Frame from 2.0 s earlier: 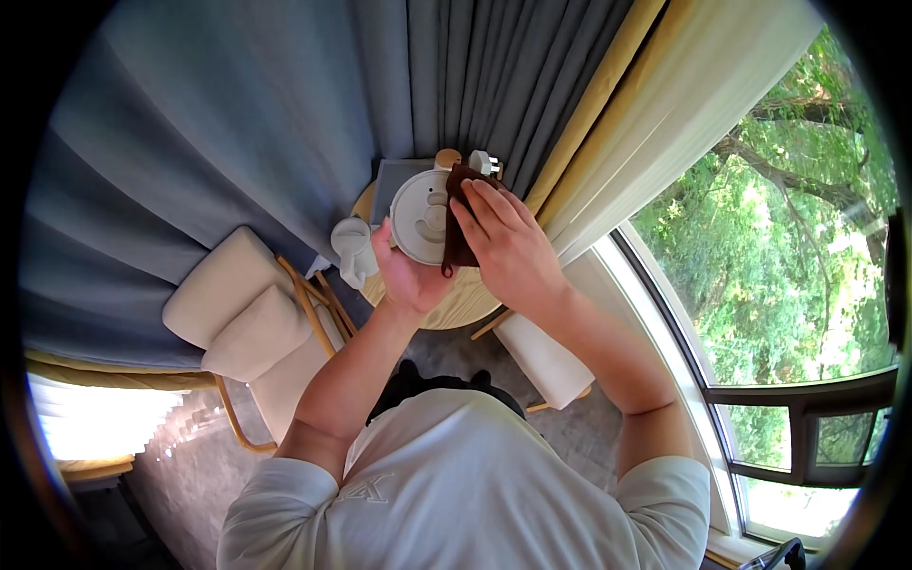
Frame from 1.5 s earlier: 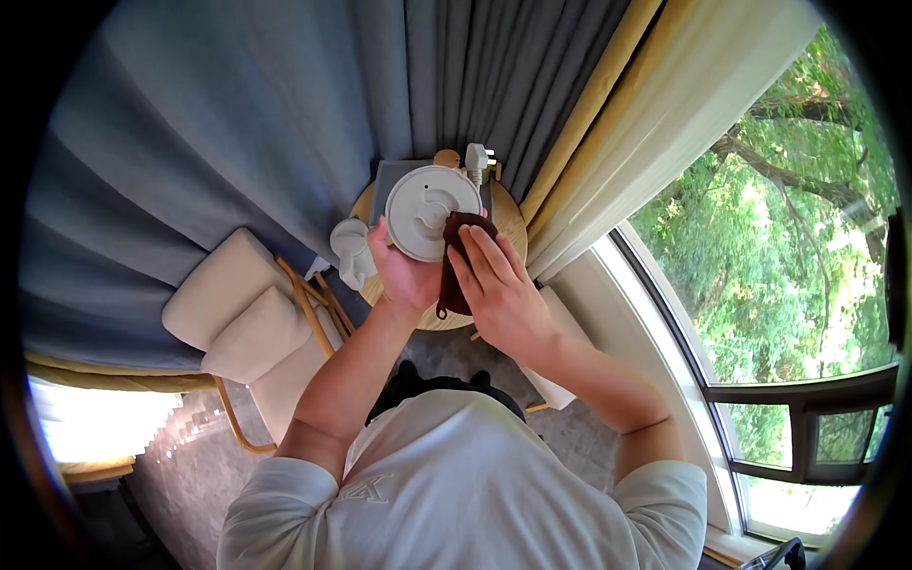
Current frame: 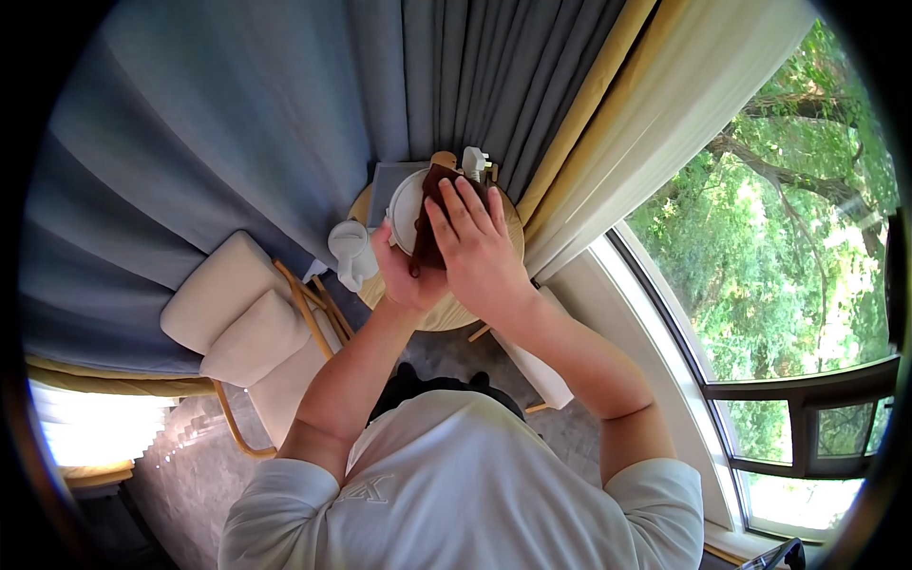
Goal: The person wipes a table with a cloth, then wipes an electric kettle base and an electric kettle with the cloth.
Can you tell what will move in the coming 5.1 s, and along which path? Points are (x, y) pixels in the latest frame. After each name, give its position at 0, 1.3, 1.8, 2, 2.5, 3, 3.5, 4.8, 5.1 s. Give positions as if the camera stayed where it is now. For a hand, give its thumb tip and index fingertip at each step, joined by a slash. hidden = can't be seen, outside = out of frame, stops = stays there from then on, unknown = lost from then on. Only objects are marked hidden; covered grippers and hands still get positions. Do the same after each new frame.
round white kettle base: (410, 211) (450, 179) (452, 179) (419, 186) (430, 204) (426, 207) (433, 171) (427, 193) (422, 189)
dark brown cloth: (435, 214) (443, 215) (445, 216) (440, 214) (455, 222) (447, 228) (433, 222) (457, 229) (448, 252)
left hand: (382, 219)/(429, 188) (385, 222)/(418, 196) (389, 221)/(421, 198) (386, 215)/(429, 189) (386, 207)/(433, 177) (378, 214)/(429, 184) (382, 216)/(426, 191) (376, 201)/(427, 171) (374, 195)/(439, 164)
right hand: (445, 247)/(437, 201) (416, 270)/(402, 218) (425, 262)/(420, 210) (439, 249)/(436, 199) (477, 239)/(467, 191) (470, 257)/(461, 195) (432, 266)/(427, 203) (480, 252)/(463, 202) (472, 277)/(450, 230)

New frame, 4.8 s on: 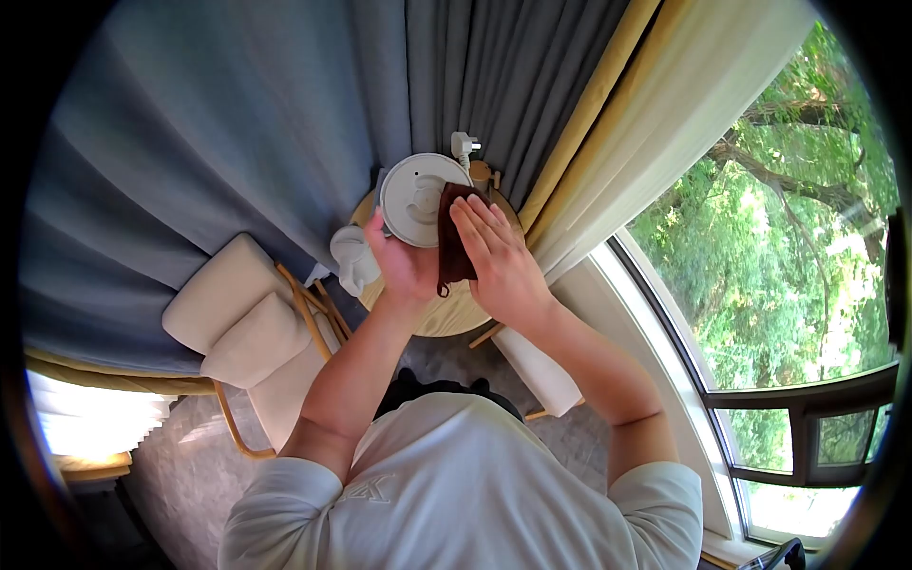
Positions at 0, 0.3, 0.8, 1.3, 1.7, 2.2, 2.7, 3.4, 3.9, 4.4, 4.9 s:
round white kettle base: (425, 199) (419, 195) (430, 196) (426, 199) (429, 203) (431, 208) (440, 231) (434, 256) (439, 268) (450, 273) (452, 278)
dark brown cloth: (453, 235) (444, 258) (427, 263) (453, 238) (469, 232) (481, 231) (484, 246) (477, 267) (473, 275) (489, 274) (494, 273)
left hand: (374, 206)/(426, 177) (373, 201)/(437, 170) (377, 202)/(452, 186) (368, 207)/(428, 175) (379, 207)/(427, 178) (390, 211)/(428, 187) (405, 233)/(437, 216) (409, 258)/(429, 246) (425, 272)/(433, 261) (455, 292)/(454, 267) (461, 297)/(462, 274)
right hand: (476, 259)/(459, 208) (468, 283)/(447, 236) (438, 291)/(416, 244) (476, 257)/(458, 209) (487, 252)/(474, 201) (500, 248)/(488, 196) (497, 260)/(491, 220) (488, 277)/(482, 246) (483, 286)/(479, 260) (496, 282)/(491, 258) (507, 269)/(497, 262)

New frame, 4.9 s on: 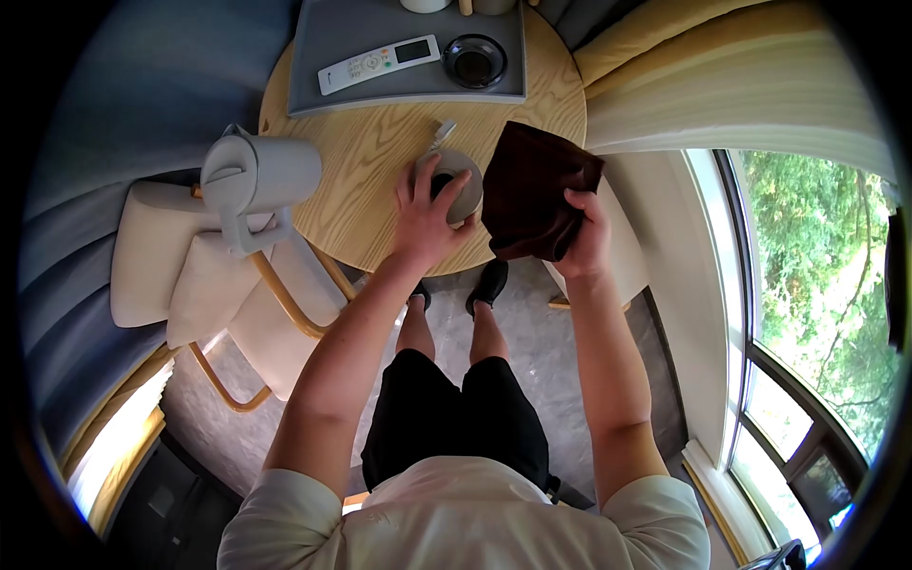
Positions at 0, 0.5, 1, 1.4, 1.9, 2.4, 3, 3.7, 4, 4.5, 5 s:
round white kettle base: (447, 185) (423, 180) stops
dark brown cloth: (536, 191) (487, 190) (373, 221) (366, 188) (354, 186) (354, 185) (398, 160) (321, 165) (314, 164) (291, 155) (268, 156)
white electric kettle: (255, 175) (255, 175) (255, 175) (255, 175) (255, 171) (265, 172) (316, 165) (316, 174) (316, 171) (318, 176) (307, 185)
left hand: (466, 216)/(468, 176) (421, 208)/(402, 149) (337, 244)/(319, 202) (247, 253)/(233, 234) (269, 229)/(263, 223) (272, 233)/(268, 226) (318, 230)/(309, 228) (324, 227)/(313, 227) (322, 226)/(312, 228) (327, 228)/(315, 226) (327, 232)/(314, 228)
right hand: (566, 190)/(542, 162) (540, 186)/(496, 151) (389, 198)/(384, 184) (377, 180)/(373, 170) (362, 177)/(362, 162) (364, 179)/(364, 165) (391, 173)/(393, 149) (324, 196)/(300, 151) (324, 199)/(296, 165) (295, 185)/(280, 164) (272, 183)/(262, 175)

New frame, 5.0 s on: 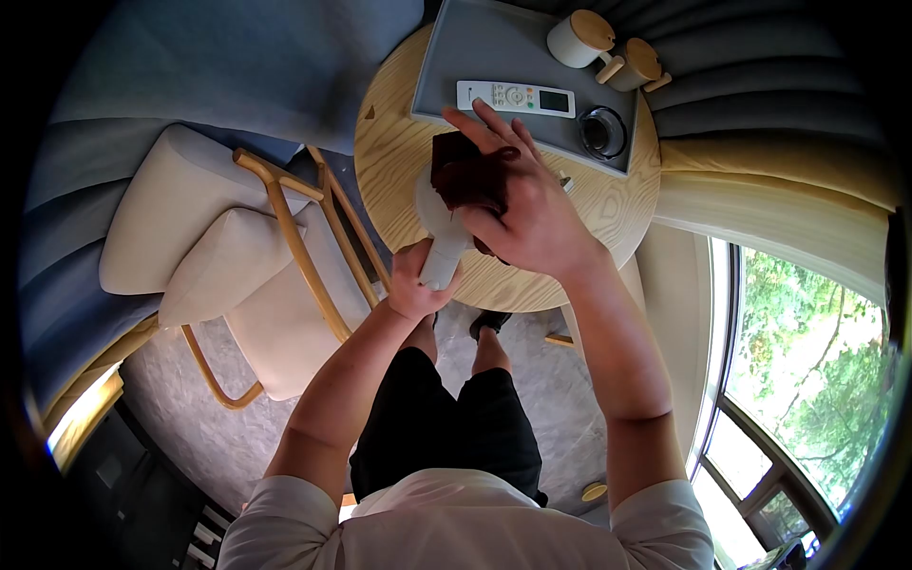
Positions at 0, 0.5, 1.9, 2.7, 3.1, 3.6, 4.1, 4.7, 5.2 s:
dark brown cloth: (470, 177) (517, 192) (469, 183) (524, 206) (486, 171) (469, 176) (466, 222) (457, 222) (472, 181)
white electric kettle: (439, 204) (461, 193) (440, 265) (461, 193) (446, 197) (436, 268) (463, 163) (473, 159) (436, 198)
left hand: (457, 261)/(446, 254) (453, 256)/(444, 252) (460, 263)/(450, 244) (453, 253)/(444, 252) (454, 255)/(445, 251) (461, 258)/(455, 243) (455, 255)/(451, 237) (464, 258)/(444, 213) (462, 258)/(450, 249)
right hand: (469, 209)/(452, 194) (511, 221)/(506, 201) (452, 243)/(440, 183) (510, 246)/(505, 194) (481, 208)/(471, 166) (436, 242)/(423, 181) (458, 311)/(440, 249) (440, 285)/(435, 219) (455, 202)/(452, 161)

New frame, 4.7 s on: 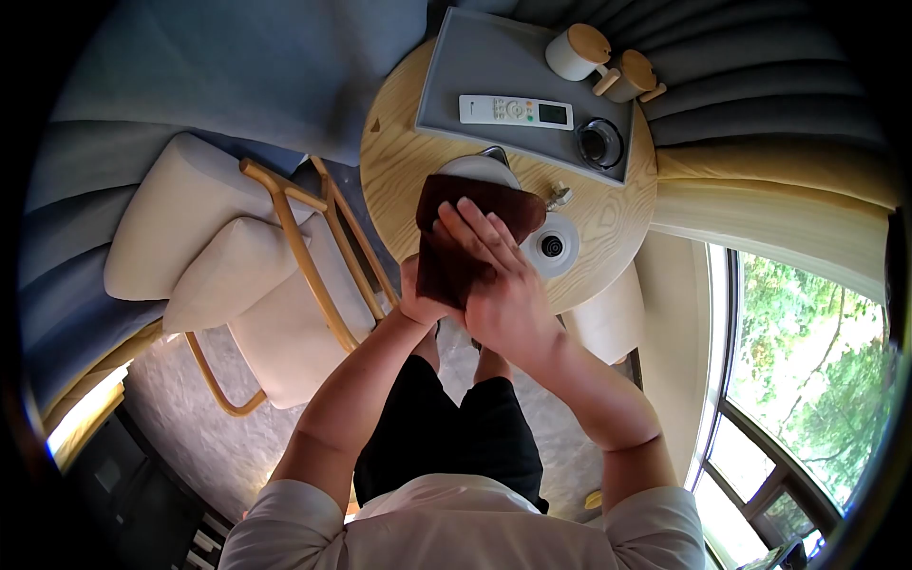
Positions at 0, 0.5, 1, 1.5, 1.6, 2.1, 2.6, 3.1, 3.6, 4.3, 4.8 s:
dark brown cloth: (463, 231) (478, 192) (532, 199) (530, 212) (524, 217) (513, 232) (490, 266) (472, 299) (478, 252) (476, 246) (476, 287)
white electric kettle: (476, 171) (442, 209) (471, 203) (468, 201) (466, 200) (459, 197) (469, 185) (477, 196) (463, 186) (462, 186) (478, 192)
left hand: (468, 267)/(448, 223) (467, 266)/(456, 257) (459, 261)/(451, 259) (459, 259)/(449, 260) (461, 259)/(450, 260) (464, 254)/(454, 253) (476, 257)/(462, 250) (467, 258)/(467, 253) (491, 268)/(465, 255) (491, 269)/(467, 253) (479, 260)/(468, 248)
right hand: (447, 291)/(442, 229) (462, 212)/(459, 173) (531, 209)/(517, 176) (519, 239)/(509, 200) (514, 248)/(508, 206) (498, 268)/(500, 215) (475, 308)/(473, 263) (458, 334)/(455, 292) (458, 294)/(459, 244) (466, 280)/(461, 237) (466, 325)/(463, 283)

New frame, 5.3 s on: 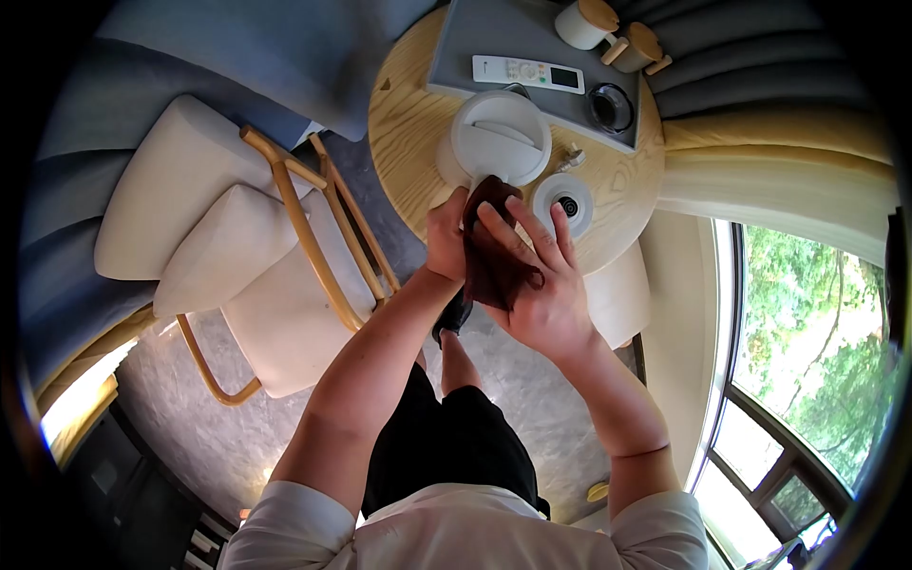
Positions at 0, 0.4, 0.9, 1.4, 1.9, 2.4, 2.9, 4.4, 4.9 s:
dark brown cloth: (493, 245) (461, 178) (513, 193) (534, 211) (558, 172) (551, 174) (519, 207) (511, 199) (525, 182)
white electric kettle: (497, 138) (506, 123) (492, 127) (479, 141) (458, 143) (460, 140) (479, 149) (457, 145) (468, 146)
left hand: (498, 208)/(489, 195) (493, 207)/(483, 164) (504, 214)/(486, 194) (473, 208)/(472, 196) (445, 204)/(449, 214) (453, 202)/(454, 202) (471, 195)/(469, 195) (442, 194)/(441, 158) (454, 195)/(457, 203)
right hand: (478, 285)/(479, 232) (447, 222)/(455, 162) (492, 238)/(498, 177) (503, 235)/(532, 177) (557, 175)/(541, 148) (535, 197)/(544, 153) (492, 236)/(517, 186) (477, 231)/(499, 179) (497, 206)/(517, 159)

